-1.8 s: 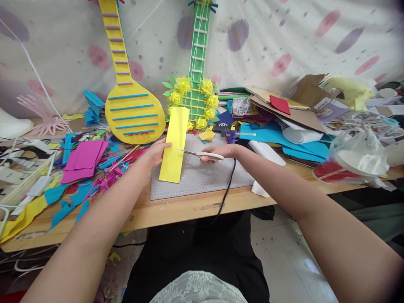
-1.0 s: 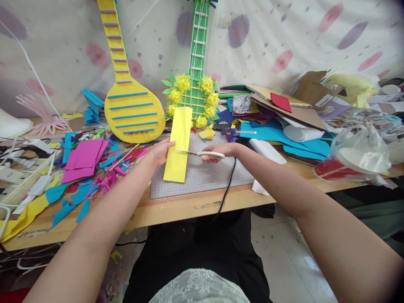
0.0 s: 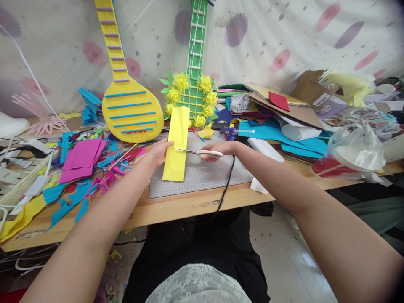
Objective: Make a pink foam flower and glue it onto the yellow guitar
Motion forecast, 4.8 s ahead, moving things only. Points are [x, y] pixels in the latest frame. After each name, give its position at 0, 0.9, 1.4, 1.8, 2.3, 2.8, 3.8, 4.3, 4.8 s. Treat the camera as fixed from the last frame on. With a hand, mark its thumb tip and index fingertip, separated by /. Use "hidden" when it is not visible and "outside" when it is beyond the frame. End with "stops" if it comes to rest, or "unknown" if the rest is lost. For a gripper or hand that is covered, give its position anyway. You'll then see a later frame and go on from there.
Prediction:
long folded yellow strip: [177, 144] [177, 145] [177, 146] [178, 147] [181, 147] [182, 146] [183, 146] [183, 146] [180, 135]
left hand: [176, 143]/[178, 138] [177, 144]/[179, 139] [177, 145]/[179, 141] [176, 147]/[179, 142] [180, 147]/[183, 141] [181, 146]/[186, 140] [181, 145]/[185, 139] [182, 146]/[186, 139] [178, 144]/[180, 138]

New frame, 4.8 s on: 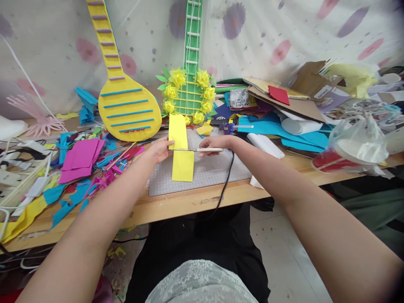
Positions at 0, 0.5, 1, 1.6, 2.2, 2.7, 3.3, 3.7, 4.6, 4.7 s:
white-handled scissors: [201, 150] [211, 146] stops
long folded yellow strip: [178, 133] [167, 144] [167, 142] [165, 136] [171, 147] [171, 147] [173, 136] [170, 141] [167, 143] [171, 143]
short folded yellow piece: [183, 166] [183, 166] [183, 166] [182, 144] [175, 149] [174, 151] hidden hidden hidden hidden
left hand: [177, 142]/[178, 135] [166, 151]/[164, 147] [164, 154]/[158, 145] [159, 151]/[154, 142] [162, 148]/[169, 146] [166, 153]/[169, 147] [162, 149]/[162, 141] [164, 147]/[169, 145] [170, 145]/[168, 140] [155, 141]/[147, 136]
right hand: [198, 159]/[207, 154] [212, 150]/[216, 148] [190, 159]/[190, 145] [189, 144]/[186, 133] [179, 148]/[183, 139] [179, 148]/[182, 139] [174, 144]/[185, 134] [175, 151]/[177, 137] [180, 144]/[180, 134] [185, 144]/[183, 134]

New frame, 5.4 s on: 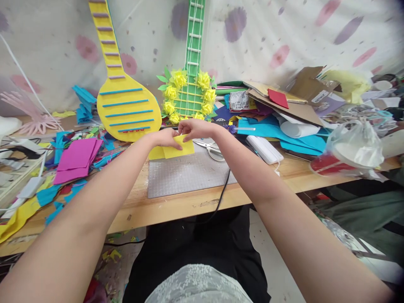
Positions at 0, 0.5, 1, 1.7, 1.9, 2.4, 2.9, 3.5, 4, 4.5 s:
white-handled scissors: [211, 149] [213, 149] [210, 148] [193, 143] [192, 145] [190, 146] [191, 146] [190, 146] [189, 146] [197, 146]
long folded yellow strip: [165, 151] [155, 158] [152, 163] stops
short folded yellow piece: [179, 148] [167, 145] [162, 148] stops
left hand: [182, 149]/[178, 143] [174, 145]/[170, 146] [168, 147]/[167, 146] [168, 147]/[167, 146] [169, 147]/[167, 147] [168, 147]/[167, 146] stops
right hand: [184, 143]/[180, 135] [210, 145]/[208, 143] [208, 152]/[211, 149] [189, 150]/[194, 147] [184, 149]/[191, 150] [183, 150]/[191, 155] [184, 149]/[192, 155] [182, 149]/[191, 155] [181, 149]/[192, 155] [189, 151]/[198, 153]

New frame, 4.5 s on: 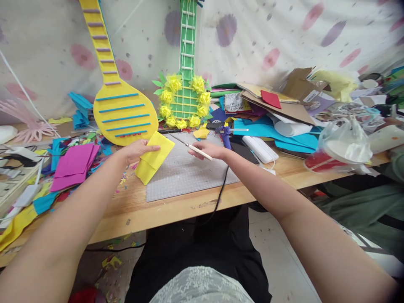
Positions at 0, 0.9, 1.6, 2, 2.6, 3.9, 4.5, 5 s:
left hand: [163, 149]/[162, 149] [169, 153]/[170, 151] [167, 154]/[168, 153] [168, 154]/[169, 154] [168, 154]/[167, 153] stops
right hand: [186, 153]/[195, 155] [179, 153]/[187, 158] [178, 154]/[188, 158] [179, 153]/[187, 158] [179, 153]/[189, 156] [186, 155]/[193, 159] [186, 154]/[193, 159] [188, 151]/[198, 154]

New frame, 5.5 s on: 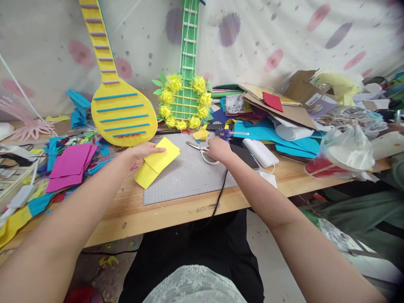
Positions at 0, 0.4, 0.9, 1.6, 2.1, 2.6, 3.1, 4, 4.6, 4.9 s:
long folded yellow strip: [150, 171] [156, 168] [164, 169] [165, 177] [166, 178] [167, 176] [169, 176] [173, 179] [181, 159] [184, 158]
short folded yellow piece: [163, 155] [168, 152] [174, 153] [172, 159] [173, 159] [173, 157] [173, 157] [173, 159] [167, 147] [166, 152]
left hand: [168, 151]/[166, 152] [174, 147]/[172, 149] [178, 147]/[176, 148] [175, 148]/[175, 149] [174, 148]/[174, 149] [173, 147]/[173, 147] [173, 145]/[173, 147] [174, 153]/[175, 147] [166, 143]/[164, 138] [167, 148]/[167, 146]

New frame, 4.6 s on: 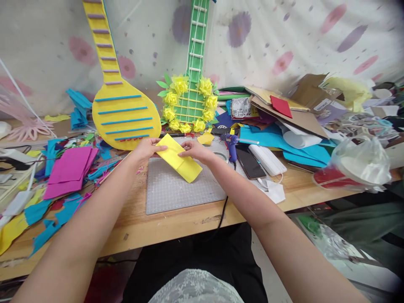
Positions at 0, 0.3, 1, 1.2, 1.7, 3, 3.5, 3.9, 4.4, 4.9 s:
white-handled scissors: [220, 157] [220, 157] [220, 157] [220, 157] [206, 156] [181, 150] stops
long folded yellow strip: [186, 166] [190, 164] [189, 160] [175, 155] [162, 145] [158, 137] [160, 139] stops
short folded yellow piece: [172, 152] [170, 158] [172, 159] [165, 157] [153, 152] [150, 148] [152, 149] stops
left hand: [170, 148]/[168, 143] [172, 155]/[171, 152] [173, 157]/[169, 153] [167, 154]/[163, 151] [153, 151]/[149, 146] [146, 149]/[143, 142] [149, 150]/[146, 145] stops
right hand: [178, 156]/[180, 151] [180, 158]/[179, 154] [181, 157]/[177, 153] [178, 148]/[175, 140] [209, 162]/[210, 156] [174, 152]/[181, 161] [172, 152]/[180, 161] [172, 153]/[182, 162] [173, 154]/[184, 161] [174, 156]/[186, 161]

